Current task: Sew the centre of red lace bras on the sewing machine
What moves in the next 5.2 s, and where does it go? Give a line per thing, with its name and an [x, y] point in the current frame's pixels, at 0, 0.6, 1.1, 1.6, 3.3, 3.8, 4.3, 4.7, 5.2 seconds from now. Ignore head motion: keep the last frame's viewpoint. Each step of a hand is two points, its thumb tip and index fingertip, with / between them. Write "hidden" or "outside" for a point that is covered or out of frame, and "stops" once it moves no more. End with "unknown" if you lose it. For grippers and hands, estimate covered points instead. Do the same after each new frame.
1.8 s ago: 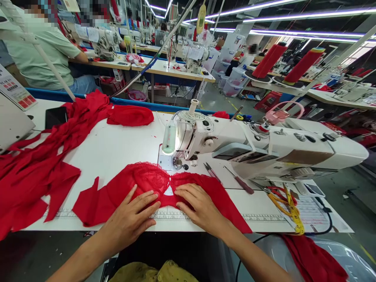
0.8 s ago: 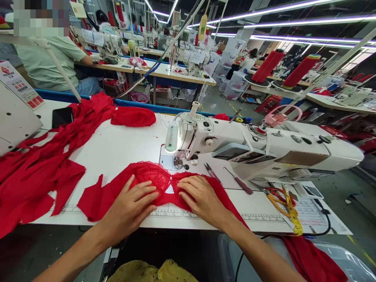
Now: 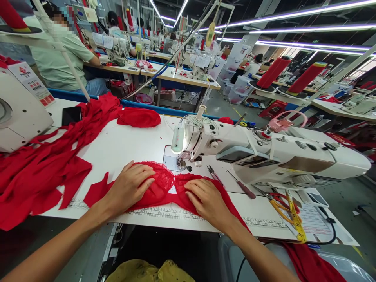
red lace bra with white centre: [172, 193] [172, 192] [163, 187] [157, 187] [169, 220] [168, 219] [172, 221] [174, 220] [187, 174]
left hand: [152, 178]/[157, 175] [157, 169]/[161, 169] [154, 225]/[154, 208] [149, 220]/[152, 206] [133, 193]/[129, 191] [140, 190]/[136, 197] [144, 196]/[135, 203] [146, 196]/[137, 203] [129, 168]/[145, 169]
right hand: [189, 190]/[183, 190] [195, 193]/[188, 190] [159, 193]/[147, 201] [146, 190]/[142, 184] [220, 209]/[217, 216] [216, 206]/[213, 216] [213, 204]/[210, 213] [214, 203]/[212, 212] [247, 206]/[234, 198]

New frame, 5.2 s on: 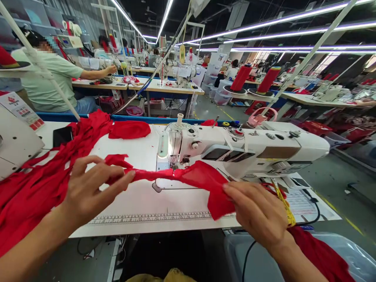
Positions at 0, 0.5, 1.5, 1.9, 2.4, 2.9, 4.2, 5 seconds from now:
red lace bra with white centre: [173, 175] [166, 197] [166, 199] [166, 198] [167, 198] [165, 198] [142, 216] [134, 216]
left hand: [121, 178]/[136, 177] [154, 206]/[165, 195] [162, 210]/[160, 184] [162, 210]/[160, 184] [161, 210]/[160, 184] [161, 208]/[159, 186] [141, 189]/[142, 190] [129, 207]/[135, 207]
right hand: [229, 197]/[215, 191] [183, 207]/[172, 201] [176, 214]/[171, 192] [176, 215]/[172, 191] [176, 215]/[172, 191] [179, 207]/[173, 192] [155, 221]/[148, 221] [152, 199]/[152, 203]

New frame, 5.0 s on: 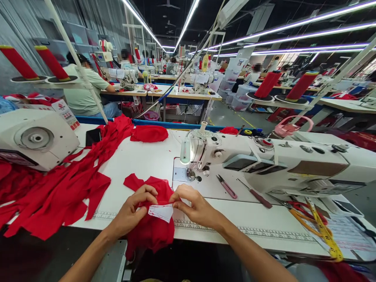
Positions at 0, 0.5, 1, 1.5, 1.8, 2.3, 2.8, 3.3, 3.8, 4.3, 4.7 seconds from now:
red lace bra with white centre: [154, 217] [164, 214] [157, 195] [157, 206] [156, 208] [156, 209] [159, 210] stops
pink thread snips: [227, 187] [227, 187] [223, 183] [209, 192] [176, 197] stops
left hand: [150, 207]/[155, 208] [168, 197]/[165, 201] [159, 178]/[153, 176] [161, 193]/[161, 191] [164, 194]/[163, 194] [165, 197]/[164, 195] [166, 199]/[165, 197] [167, 200]/[166, 199] [168, 200]/[167, 202] [166, 197]/[166, 192] [164, 197]/[165, 189]
right hand: [172, 202]/[172, 206] [181, 189]/[178, 194] [223, 187]/[218, 183] [214, 194]/[209, 196] [174, 199]/[177, 205] [171, 198]/[175, 206] [173, 201]/[177, 208] [174, 202]/[176, 210] [174, 204]/[177, 210] [177, 202]/[179, 208] [175, 200]/[177, 208]

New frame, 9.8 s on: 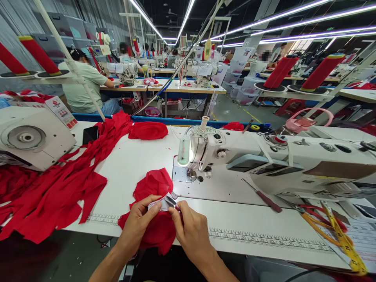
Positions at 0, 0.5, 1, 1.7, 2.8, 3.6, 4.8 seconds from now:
pink thread snips: [175, 204] [175, 206] [177, 206] [175, 206] [182, 201] [178, 202] [179, 206]
right hand: [174, 207]/[175, 213] [175, 209]/[177, 215] [176, 208]/[178, 215] [175, 209]/[175, 213] [175, 201]/[170, 200] [178, 205]/[180, 207] [176, 207]/[179, 210]

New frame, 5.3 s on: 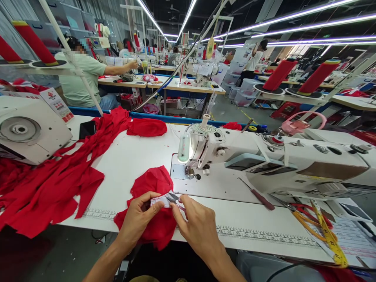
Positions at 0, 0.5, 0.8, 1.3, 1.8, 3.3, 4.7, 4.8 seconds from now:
red lace bra with white centre: [156, 214] [156, 214] [156, 214] [157, 213] [157, 213] [184, 202] [183, 197] [183, 197]
pink thread snips: [179, 204] [178, 204] [178, 204] [178, 203] [184, 198] [222, 184] stops
left hand: [165, 200]/[165, 198] [165, 200]/[165, 198] [166, 200]/[165, 198] [167, 199]/[165, 200] [167, 201]/[166, 199] [158, 172]/[154, 178] [177, 189]/[176, 197] [177, 189]/[176, 196]
right hand: [176, 203]/[178, 207] [175, 203]/[177, 208] [175, 203]/[177, 207] [174, 201]/[177, 208] [173, 197]/[179, 204] [252, 196]/[250, 202] [194, 206]/[183, 205] [194, 206]/[183, 205]

